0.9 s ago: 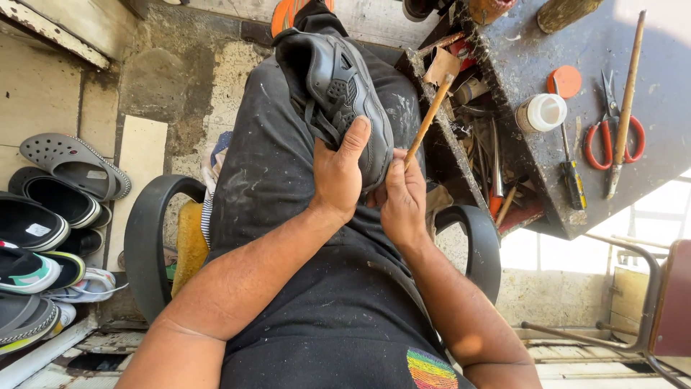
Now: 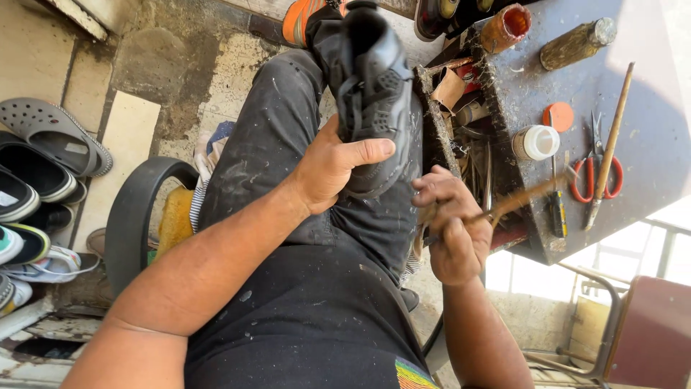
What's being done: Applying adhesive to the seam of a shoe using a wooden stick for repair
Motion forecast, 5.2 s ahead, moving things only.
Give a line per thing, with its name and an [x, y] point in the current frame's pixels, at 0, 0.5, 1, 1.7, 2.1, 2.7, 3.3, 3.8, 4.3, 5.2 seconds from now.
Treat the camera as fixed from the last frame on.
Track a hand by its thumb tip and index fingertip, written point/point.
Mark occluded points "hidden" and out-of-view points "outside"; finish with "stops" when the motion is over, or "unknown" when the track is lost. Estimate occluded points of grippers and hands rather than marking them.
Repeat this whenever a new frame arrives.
black sneaker: [373, 99] [396, 115] [391, 105] [343, 184] [353, 219] [354, 216] [350, 215] [349, 213] [356, 208] [348, 226]
short wooden applicator stick: [513, 201] [484, 258] [421, 275] [417, 169] [416, 201] [405, 202] [393, 207] [391, 208] [437, 186] [391, 202]
left hand: [405, 145]/[390, 124] [425, 146]/[415, 139] [412, 137]/[378, 132] [328, 281]/[328, 254] [376, 227]/[387, 186] [386, 221]/[388, 186] [382, 226]/[387, 161] [382, 222]/[384, 151] [378, 211]/[378, 184] [370, 237]/[378, 208]
right hand: [455, 223]/[432, 234] [430, 256]/[422, 255] [389, 262]/[395, 258] [374, 198]/[394, 185] [386, 226]/[398, 203] [399, 233]/[401, 214] [411, 246]/[416, 221] [425, 247]/[420, 219] [432, 218]/[439, 212] [382, 218]/[382, 224]

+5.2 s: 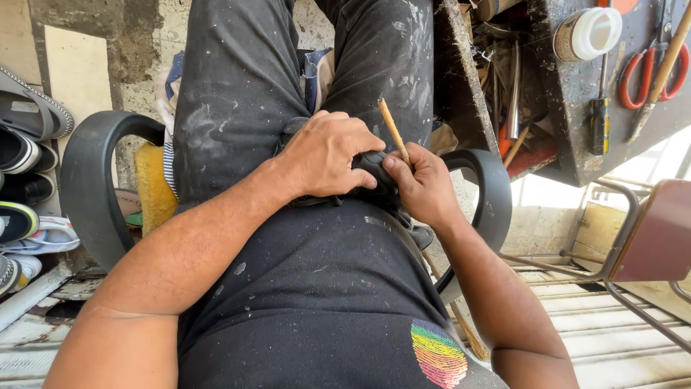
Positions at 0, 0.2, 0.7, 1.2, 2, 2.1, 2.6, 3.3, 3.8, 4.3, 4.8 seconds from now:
black sneaker: [348, 173] [352, 173] [396, 150] [373, 234] [368, 235] [368, 235] [362, 232] [361, 224] [306, 193] [308, 204] [289, 137]
short wooden applicator stick: [396, 137] [413, 137] [537, 103] [524, 182] [434, 205] [559, 123] [515, 164] [520, 128] [444, 111] [375, 116] [356, 134]
left hand: [374, 184]/[381, 149] [374, 177]/[380, 143] [422, 140]/[421, 81] [395, 123]/[429, 122] [426, 136]/[443, 135] [413, 143]/[432, 134] [401, 143]/[411, 136] [380, 140]/[409, 127] [294, 107]/[300, 75] [306, 121]/[313, 97] [257, 30]/[278, 13]
right hand: [387, 158]/[387, 165] [400, 166]/[388, 161] [445, 136]/[476, 86] [416, 191]/[437, 170] [422, 192]/[397, 175] [452, 154]/[462, 101] [398, 188]/[426, 136] [421, 161]/[423, 121] [371, 153]/[363, 121] [340, 137]/[340, 127] [332, 168]/[309, 122]

